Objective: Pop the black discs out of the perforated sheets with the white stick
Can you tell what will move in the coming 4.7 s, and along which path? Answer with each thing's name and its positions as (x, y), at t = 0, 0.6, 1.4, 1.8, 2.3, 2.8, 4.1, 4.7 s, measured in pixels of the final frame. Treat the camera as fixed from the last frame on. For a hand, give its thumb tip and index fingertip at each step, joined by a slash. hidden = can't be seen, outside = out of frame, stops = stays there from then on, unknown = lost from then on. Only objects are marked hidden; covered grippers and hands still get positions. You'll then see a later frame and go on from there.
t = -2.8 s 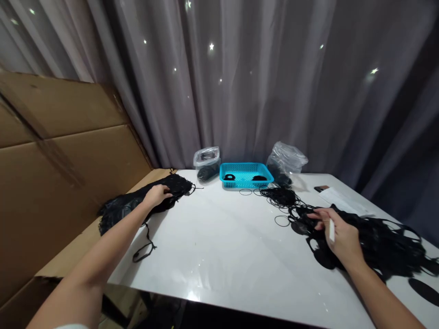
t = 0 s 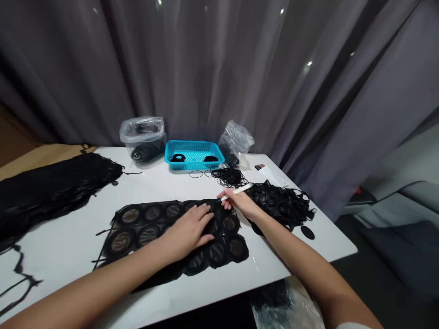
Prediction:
white stick: (235, 193) (240, 194) (236, 196) (239, 194) (239, 194) (250, 183) (248, 215) hidden
left hand: (209, 233)/(213, 216) (218, 238)/(223, 217) stops
right hand: (225, 188)/(221, 196) (225, 202)/(227, 204) (225, 202)/(224, 205) (226, 203)/(226, 204) (226, 203)/(228, 204) (241, 186)/(240, 191) (232, 222)/(233, 226) (238, 215)/(235, 218)

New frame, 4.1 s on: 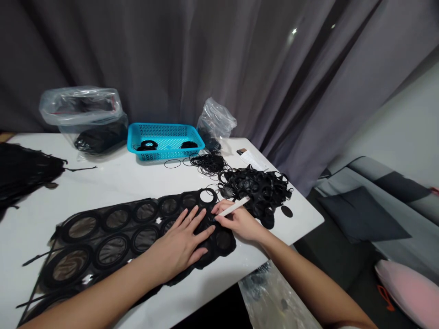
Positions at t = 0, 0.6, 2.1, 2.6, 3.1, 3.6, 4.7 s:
white stick: (233, 207) hidden (271, 213) (225, 246) (223, 252) (251, 203) hidden
left hand: (205, 248)/(215, 228) (204, 247)/(215, 228) (200, 290)/(218, 257) (185, 308)/(202, 269) (184, 305)/(202, 270) (185, 305)/(202, 263) (183, 269)/(195, 241)
right hand: (216, 217)/(218, 221) (223, 208)/(218, 211) (251, 209)/(246, 212) (206, 257)/(203, 260) (204, 264)/(200, 266) (231, 204)/(226, 207) (205, 214)/(202, 220)

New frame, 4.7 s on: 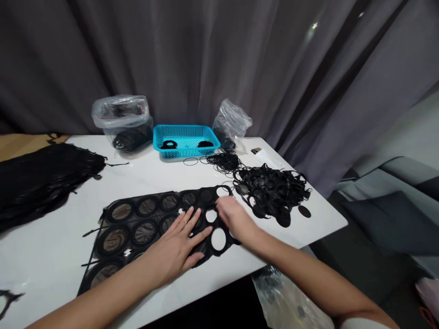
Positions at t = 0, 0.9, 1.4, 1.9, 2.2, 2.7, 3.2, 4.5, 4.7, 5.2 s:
white stick: hidden (218, 189) (241, 165) (202, 191) (201, 192) (224, 166) (208, 212) (272, 171) (282, 181) (219, 246)
left hand: (202, 253)/(213, 230) (201, 230)/(207, 209) (196, 232)/(200, 206) (182, 238)/(188, 213) (182, 238)/(188, 213) (181, 237)/(187, 213) (184, 264)/(193, 235) (179, 275)/(188, 247) (185, 299)/(193, 267) (195, 300)/(198, 269)
right hand: (222, 205)/(219, 211) (207, 197)/(209, 201) (225, 169)/(224, 174) (187, 202)/(186, 204) (188, 202)/(187, 204) (210, 174)/(209, 180) (193, 224)/(194, 228) (259, 174)/(261, 180) (267, 183)/(269, 189) (199, 261)/(202, 268)

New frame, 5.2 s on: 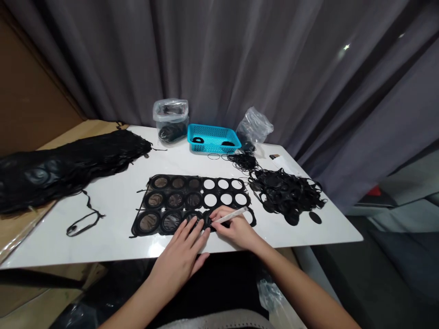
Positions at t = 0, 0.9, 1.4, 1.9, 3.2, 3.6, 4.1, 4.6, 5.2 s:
white stick: (230, 216) (253, 198) (213, 216) (208, 223) (195, 217) (218, 166) (204, 177) (196, 198) (187, 176)
left hand: (205, 251)/(211, 230) (201, 249)/(210, 232) (182, 252)/(192, 234) (180, 251)/(192, 233) (184, 227)/(191, 211) (188, 220)/(189, 203) (184, 210)/(190, 193) (183, 210)/(189, 193) (172, 211)/(173, 195)
right hand: (213, 223)/(215, 228) (239, 194)/(234, 198) (196, 224)/(199, 230) (192, 232)/(191, 236) (192, 208)/(189, 211) (207, 169)/(207, 174) (192, 185)/(193, 187) (194, 184)/(192, 188) (175, 183)/(176, 186)

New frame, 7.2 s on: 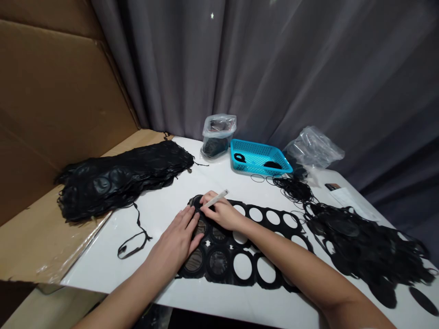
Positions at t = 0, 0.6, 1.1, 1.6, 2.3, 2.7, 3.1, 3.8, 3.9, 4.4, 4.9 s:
white stick: (215, 199) (223, 207) (216, 222) (247, 191) (238, 226) (259, 202) (244, 257) (241, 275) (235, 300) (220, 253) (215, 256)
left hand: (204, 233)/(200, 214) (197, 242)/(197, 227) (197, 263)/(197, 243) (196, 260)/(199, 244) (214, 264)/(218, 243) (213, 262)/(218, 242) (218, 300)/(224, 277) (211, 307)/(224, 285) (211, 306)/(224, 286) (193, 308)/(200, 285) (187, 307)/(194, 283)
right hand: (201, 210)/(203, 213) (212, 207)/(212, 212) (201, 232)/(203, 236) (228, 197)/(228, 203) (223, 234)/(225, 239) (245, 203)/(243, 208) (228, 261)/(228, 270) (222, 280)/(220, 286) (225, 272)/(221, 277) (205, 257)/(203, 264) (195, 270)/(197, 276)

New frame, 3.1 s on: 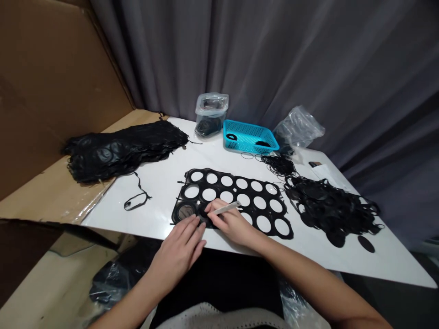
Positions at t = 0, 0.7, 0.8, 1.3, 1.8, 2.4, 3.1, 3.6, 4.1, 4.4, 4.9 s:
white stick: (224, 208) (221, 222) (215, 237) (204, 205) (201, 208) (201, 208) (201, 208) (199, 216) (202, 196) (202, 203) (201, 204)
left hand: (202, 239)/(208, 224) (198, 243)/(208, 229) (198, 243)/(208, 229) (183, 243)/(189, 228) (179, 243)/(184, 228) (177, 242)/(184, 229) (178, 242)/(185, 229) (178, 241)/(183, 228) (176, 239)/(184, 226) stops
right hand: (211, 211)/(210, 217) (206, 225)/(204, 229) (209, 220)/(205, 223) (192, 207)/(191, 213) (185, 217)/(186, 222) (185, 218)/(187, 223) (184, 218)/(187, 224) (184, 222)/(182, 226) (190, 204)/(191, 211) (186, 214)/(191, 220) (185, 216)/(189, 221)

